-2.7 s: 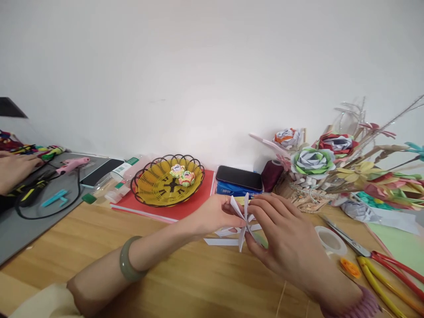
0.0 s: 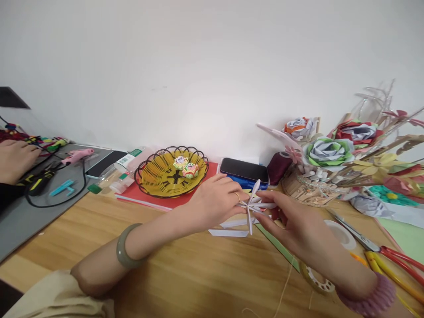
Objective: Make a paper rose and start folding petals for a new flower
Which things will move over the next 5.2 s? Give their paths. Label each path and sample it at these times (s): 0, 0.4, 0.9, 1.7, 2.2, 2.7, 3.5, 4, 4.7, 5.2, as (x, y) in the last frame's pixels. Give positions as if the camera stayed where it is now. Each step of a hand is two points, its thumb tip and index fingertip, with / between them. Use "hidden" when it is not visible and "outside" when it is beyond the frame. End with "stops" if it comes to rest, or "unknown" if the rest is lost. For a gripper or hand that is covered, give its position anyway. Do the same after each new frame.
white folded paper flower: (249, 206) (252, 191) (249, 196) (242, 189) (249, 201) (250, 203) (246, 196) (246, 198) (254, 192) (247, 196)
left hand: (246, 208)/(247, 199) (243, 184)/(240, 174) (250, 199)/(250, 199) (251, 201)/(252, 197) (261, 207)/(257, 213) (263, 205)/(260, 210) (245, 186)/(251, 198) (255, 201)/(253, 202) (251, 204)/(243, 186) (238, 193)/(241, 187)
right hand: (257, 212)/(255, 201) (262, 200)/(260, 194) (263, 203)/(252, 196) (255, 204)/(249, 210) (257, 208)/(251, 219) (256, 212)/(245, 211) (259, 197)/(256, 213) (251, 207)/(252, 217) (258, 202)/(261, 215) (255, 206)/(259, 197)

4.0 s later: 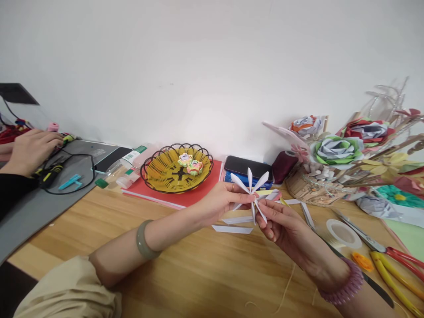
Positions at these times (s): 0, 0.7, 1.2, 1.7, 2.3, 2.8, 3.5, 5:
white folded paper flower: (252, 194) (260, 189) (253, 193) (256, 201) (253, 212) (251, 249) (245, 275) (247, 272)
left hand: (261, 198)/(259, 199) (257, 201)/(249, 184) (244, 190)/(246, 184) (248, 202)/(251, 198) (251, 210)/(247, 213) (258, 284)/(254, 232) (227, 252)/(232, 260) (241, 274)/(245, 271)
right hand: (257, 204)/(258, 214) (264, 199)/(267, 212) (260, 203)/(265, 195) (262, 206)/(259, 201) (264, 219)/(251, 215) (259, 256)/(261, 260) (276, 281)/(264, 278) (254, 290)/(248, 305)

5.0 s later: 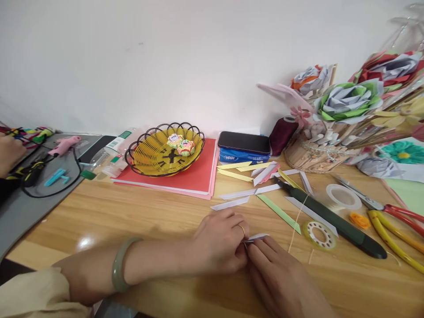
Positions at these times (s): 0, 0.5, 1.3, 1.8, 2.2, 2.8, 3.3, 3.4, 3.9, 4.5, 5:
white folded paper flower: (246, 242) (244, 240) (243, 237) (247, 244) (247, 241) (245, 239) (246, 240) (246, 241) (253, 248) (254, 252) (259, 224)
left hand: (239, 245)/(243, 241) (216, 220)/(219, 220) (236, 231)/(238, 238) (234, 244)/(238, 218) (252, 285)/(252, 234) (240, 241)/(243, 236) (240, 233)/(238, 241) (243, 234)/(236, 240) (238, 225)/(241, 215) (248, 220)/(251, 221) (239, 176)/(248, 188)
right hand: (253, 258)/(248, 271) (287, 255)/(274, 248) (258, 237)/(253, 245) (272, 241)/(253, 225) (257, 266)/(244, 230) (258, 247)/(250, 238) (256, 241)/(250, 247) (256, 243)/(251, 248) (271, 235)/(258, 229) (256, 220)/(255, 227) (267, 196)/(266, 204)

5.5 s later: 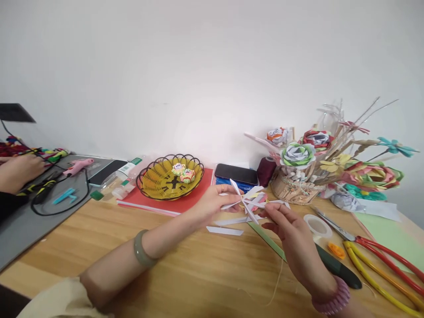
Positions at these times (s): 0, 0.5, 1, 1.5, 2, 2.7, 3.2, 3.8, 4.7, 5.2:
white folded paper flower: (244, 201) (248, 203) (251, 205) (255, 208) (255, 209) (257, 210) (256, 210) (257, 212) (255, 217) (250, 222)
left hand: (247, 199)/(241, 195) (251, 206)/(247, 202) (250, 205)/(251, 203) (252, 211)/(256, 211) (250, 212)/(256, 216) (252, 212)/(255, 213) (251, 212)/(256, 213) (253, 211)/(257, 211) (251, 218)/(253, 219) (253, 229)/(247, 214)
right hand: (268, 203)/(263, 208) (252, 202)/(247, 201) (259, 212)/(254, 201) (268, 222)/(256, 210) (269, 225)/(256, 211) (269, 221)/(259, 215) (268, 222)/(259, 216) (267, 222)/(259, 217) (266, 226)/(257, 222) (252, 217)/(256, 221)

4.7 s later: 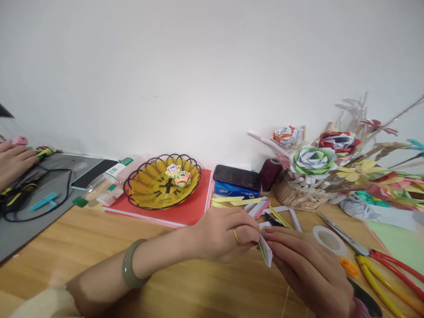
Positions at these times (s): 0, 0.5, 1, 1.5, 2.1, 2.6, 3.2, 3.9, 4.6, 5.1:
white folded paper flower: (261, 238) (254, 242) (256, 233) (258, 235) (262, 246) (259, 240) (253, 240) (251, 240) (249, 242) (245, 242)
left hand: (256, 240)/(259, 242) (258, 251)/(250, 231) (258, 241)/(252, 229) (257, 236)/(254, 235) (259, 245)/(256, 248) (262, 246)/(250, 230) (259, 239)/(251, 226) (257, 237)/(248, 228) (255, 239)/(248, 230) (251, 239)/(247, 228)
right hand: (273, 248)/(263, 245) (257, 236)/(261, 241) (262, 236)/(264, 236) (270, 239)/(265, 241) (272, 249)/(271, 261) (259, 234)/(267, 237) (257, 234)/(263, 234) (254, 233)/(260, 233) (252, 234)/(257, 237) (248, 233)/(253, 236)

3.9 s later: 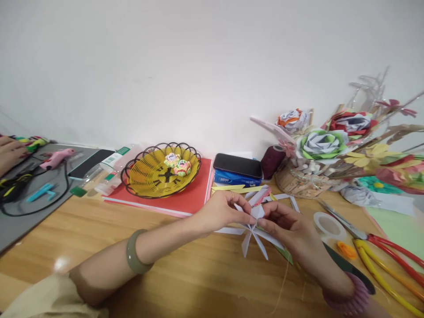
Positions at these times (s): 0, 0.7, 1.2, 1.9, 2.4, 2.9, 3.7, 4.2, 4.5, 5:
white folded paper flower: (252, 227) (250, 229) (247, 229) (244, 228) (244, 229) (244, 231) (249, 213) stops
left hand: (259, 223)/(250, 215) (257, 226)/(249, 217) (252, 225)/(248, 215) (252, 223)/(246, 214) (250, 222)/(246, 215) (246, 222)/(242, 217) (253, 208)/(246, 206) (254, 216)/(253, 211) (254, 209)/(246, 208) (251, 203)/(240, 203)
right hand: (256, 220)/(261, 220) (254, 221)/(258, 224) (250, 220)/(254, 222) (250, 218)/(251, 222) (250, 219)/(250, 223) (248, 218)/(248, 223) (264, 215)/(263, 216) (255, 214)/(254, 225) (255, 213)/(260, 228) (256, 213)/(260, 228)

